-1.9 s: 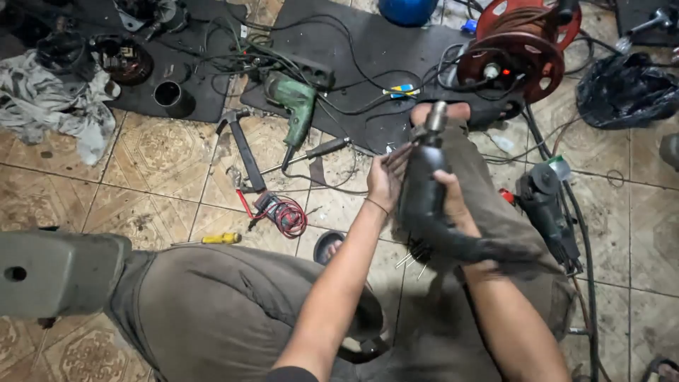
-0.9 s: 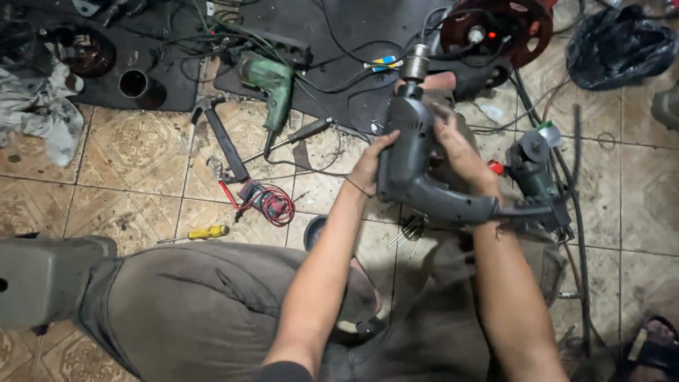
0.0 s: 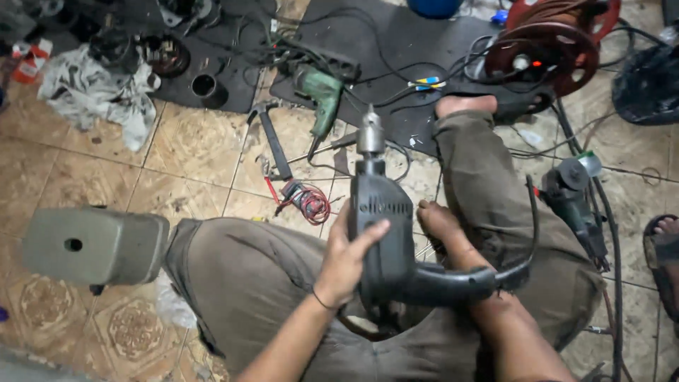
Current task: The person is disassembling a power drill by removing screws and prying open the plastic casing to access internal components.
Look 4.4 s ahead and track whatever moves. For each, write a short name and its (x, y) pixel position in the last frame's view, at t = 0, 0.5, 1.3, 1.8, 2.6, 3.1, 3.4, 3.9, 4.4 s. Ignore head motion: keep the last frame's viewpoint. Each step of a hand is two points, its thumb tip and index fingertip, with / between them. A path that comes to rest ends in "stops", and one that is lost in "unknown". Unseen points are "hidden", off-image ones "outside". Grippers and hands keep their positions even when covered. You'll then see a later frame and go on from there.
dark grey power drill: (384, 239) (365, 230) (361, 232) (352, 232) stops
left hand: (391, 226)/(375, 196) (374, 231)/(355, 194) (363, 237)/(353, 199) (361, 242)/(341, 202) (360, 240)/(334, 202) (368, 240)/(345, 200) (365, 239)/(346, 205) (364, 242)/(349, 207) (363, 242)/(349, 210)

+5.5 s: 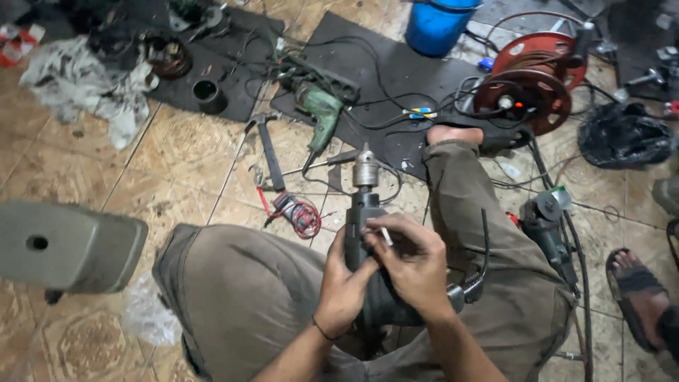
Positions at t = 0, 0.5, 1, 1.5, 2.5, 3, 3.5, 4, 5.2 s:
dark grey power drill: (366, 244) (368, 255) (348, 215) (357, 168) (389, 153) (403, 143) (411, 155) (390, 172) (392, 172)
L-shaped hex key: (384, 235) (370, 227) (445, 166) (436, 195) hidden hidden hidden hidden hidden
left hand: (376, 260)/(362, 223) (375, 259)/(362, 227) (366, 212)/(338, 186) (379, 179)/(355, 141) (384, 156)/(410, 136) (404, 144)/(435, 131) (396, 198)/(425, 123) (411, 196)/(390, 142) (393, 208)/(398, 138)
right hand: (369, 243)/(370, 225) (374, 241)/(373, 228) (445, 166)/(443, 161) (436, 191)/(434, 190) (436, 167)/(400, 150) (447, 154)/(416, 134) (407, 167)/(402, 151) (422, 165)/(392, 161) (435, 171)/(397, 152)

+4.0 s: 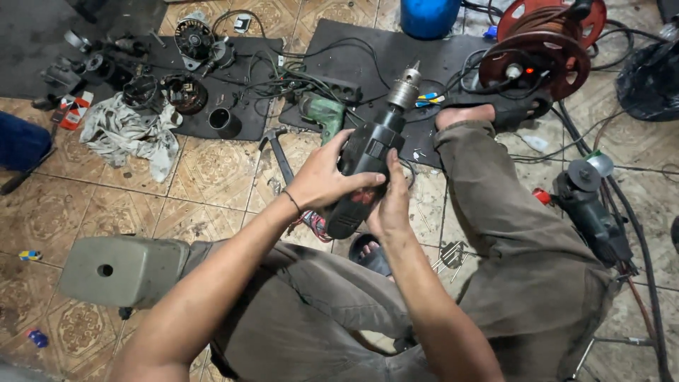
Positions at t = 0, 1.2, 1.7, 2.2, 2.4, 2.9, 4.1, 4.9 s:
dark grey power drill: (367, 164) (377, 164) (383, 179) (375, 152) (378, 148) (377, 151) (362, 153) (369, 144)
left hand: (383, 184)/(363, 135) (375, 199)/(368, 130) (371, 210)/(373, 143) (373, 191)/(367, 122) (375, 190)/(363, 120) (374, 191)/(368, 123) (396, 170)/(368, 143) (357, 185)/(358, 105)
right hand: (399, 151)/(371, 153) (425, 155)/(386, 143) (424, 151)/(397, 142) (430, 157)/(402, 145) (428, 141)/(391, 132) (434, 144)/(397, 136) (414, 143)/(413, 125) (439, 160)/(391, 139)

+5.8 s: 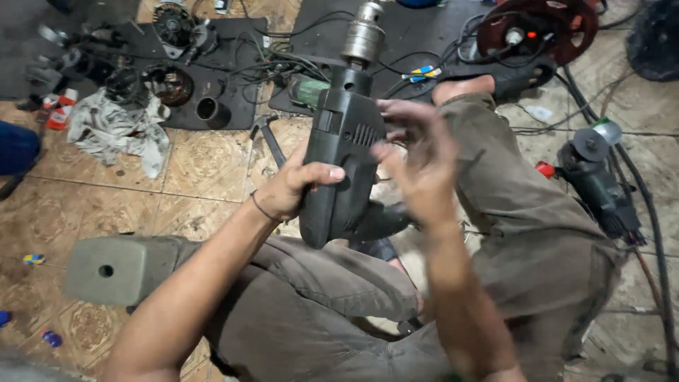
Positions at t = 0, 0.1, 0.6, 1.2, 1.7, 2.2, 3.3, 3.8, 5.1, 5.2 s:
dark grey power drill: (343, 154) (333, 156) (338, 163) (378, 169) (387, 115) (400, 155) (376, 159) (379, 177) stops
left hand: (338, 173)/(345, 145) (330, 172)/(340, 146) (365, 181)/(337, 148) (382, 199)/(381, 156) (397, 129)/(384, 98) (366, 125)/(386, 125) (361, 151)/(379, 159) (359, 174)/(370, 178) (394, 192)/(356, 169) (394, 192)/(357, 168)
right hand: (377, 139)/(392, 109) (444, 103)/(454, 81) (424, 177)/(423, 182) (433, 174)/(424, 180) (411, 203)/(413, 198) (409, 187)/(416, 187) (363, 177)/(390, 157) (366, 190)/(394, 171) (421, 220)/(422, 206) (417, 225)/(420, 208)

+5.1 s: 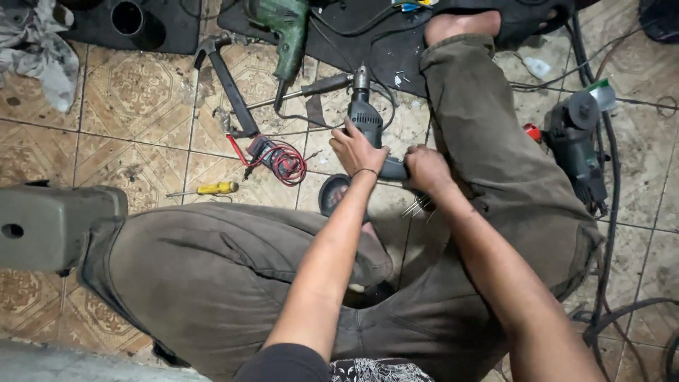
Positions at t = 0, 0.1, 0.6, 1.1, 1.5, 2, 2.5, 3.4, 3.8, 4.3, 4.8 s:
dark grey power drill: (366, 133) (367, 132) (368, 126) (371, 122) (377, 122) (379, 122) (374, 120) (394, 140) stops
L-shaped hex key: hidden hidden hidden hidden hidden hidden hidden (400, 104) (395, 110) (393, 114) (393, 116)
left hand: (385, 149)/(344, 118) (386, 149)/(345, 117) (383, 147)/(351, 113) (388, 137)/(353, 112) (392, 139)/(361, 110) (391, 140)/(369, 106) (391, 140)/(363, 107) (405, 160)/(385, 125) stops
right hand: (410, 179)/(412, 164) (406, 184)/(410, 166) (400, 187)/(405, 170) (388, 191)/(395, 178) (382, 195)/(390, 180) (401, 158)/(402, 153) (400, 165)/(402, 158) (402, 111)/(400, 98) (395, 116)/(388, 105) (392, 121)/(385, 114) (388, 124)/(382, 113)

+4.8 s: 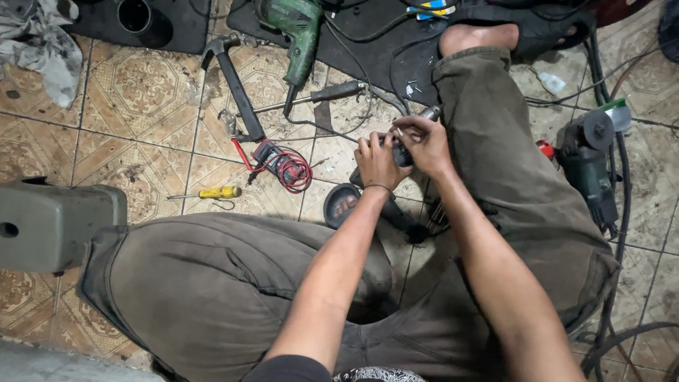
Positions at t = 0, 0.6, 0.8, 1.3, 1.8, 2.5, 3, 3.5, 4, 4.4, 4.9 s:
grey plastic drill casing half: hidden hidden hidden hidden hidden hidden hidden (350, 107) (320, 101) (329, 113) (332, 111)
L-shaped hex key: (401, 129) (394, 131) (393, 131) (393, 133) (498, 80) (492, 75) (496, 75) (501, 81) (494, 83) (489, 84) (483, 84)
left hand: (409, 168)/(391, 137) (406, 169)/(387, 140) (408, 169)/(388, 138) (405, 167)/(388, 137) (404, 168)/(389, 133) (412, 165)/(392, 133) (415, 162)/(392, 128) (374, 110)/(343, 64) (340, 102)/(312, 58) (343, 115)/(319, 72) (349, 118)/(327, 82)
right hand: (396, 137)/(390, 126) (391, 134)/(396, 127) (395, 131)/(394, 123) (390, 140)/(391, 130) (488, 85)/(487, 75) (480, 87)/(477, 77) (483, 87)/(480, 77) (487, 91)/(485, 80) (482, 94)/(479, 85) (477, 96)/(473, 87) (471, 97)/(468, 88)

